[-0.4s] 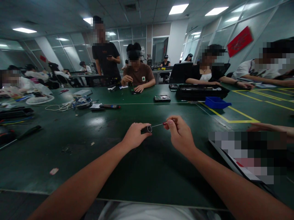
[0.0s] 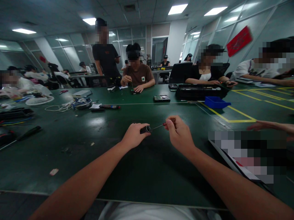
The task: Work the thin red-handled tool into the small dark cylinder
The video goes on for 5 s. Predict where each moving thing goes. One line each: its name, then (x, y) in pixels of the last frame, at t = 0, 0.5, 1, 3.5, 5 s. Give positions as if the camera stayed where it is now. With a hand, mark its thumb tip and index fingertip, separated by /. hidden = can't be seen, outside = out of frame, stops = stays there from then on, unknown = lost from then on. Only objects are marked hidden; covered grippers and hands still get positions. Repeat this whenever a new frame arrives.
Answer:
small dark cylinder: (146, 130) (143, 125) (148, 132) hidden (58, 127)
left hand: (150, 134)/(150, 126) (146, 128)/(146, 120) (153, 135)/(154, 130) unknown

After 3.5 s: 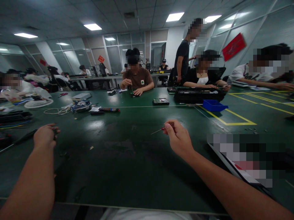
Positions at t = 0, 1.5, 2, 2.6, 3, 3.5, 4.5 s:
small dark cylinder: hidden (57, 131) (57, 130) (56, 129) (61, 129) (74, 125) (144, 132)

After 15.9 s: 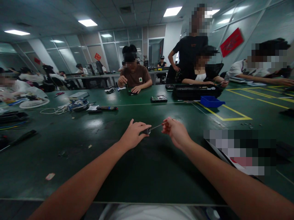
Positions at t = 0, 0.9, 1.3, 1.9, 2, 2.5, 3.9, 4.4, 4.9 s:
right hand: (167, 116)/(165, 122) (163, 117)/(162, 123) (162, 122)/(160, 124) (162, 121)/(158, 123) (162, 120)/(157, 124) (162, 121)/(159, 120) (162, 118)/(161, 122) (160, 122)/(159, 124) (161, 122)/(162, 125)

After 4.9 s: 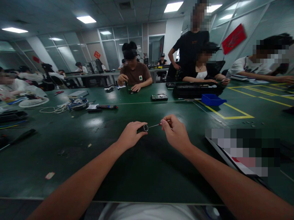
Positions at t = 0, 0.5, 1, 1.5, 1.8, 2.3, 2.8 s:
thin red-handled screwdriver: (159, 125) (159, 124) (159, 125) (159, 125) (159, 125) (162, 122) (164, 120)
small dark cylinder: (143, 128) (143, 128) (143, 129) (143, 130) (143, 129) (145, 130) (138, 123)
left hand: (146, 132)/(148, 124) (147, 132)/(148, 124) (147, 133)/(149, 125) (147, 133)/(149, 125) (146, 133)/(148, 125) (145, 133)/(149, 125) (142, 125)/(142, 120)
right hand: (162, 120)/(162, 123) (161, 120)/(161, 122) (162, 120)/(162, 123) (163, 119)/(160, 120) (163, 119)/(159, 118) (167, 115)/(166, 119) (169, 113)/(168, 117)

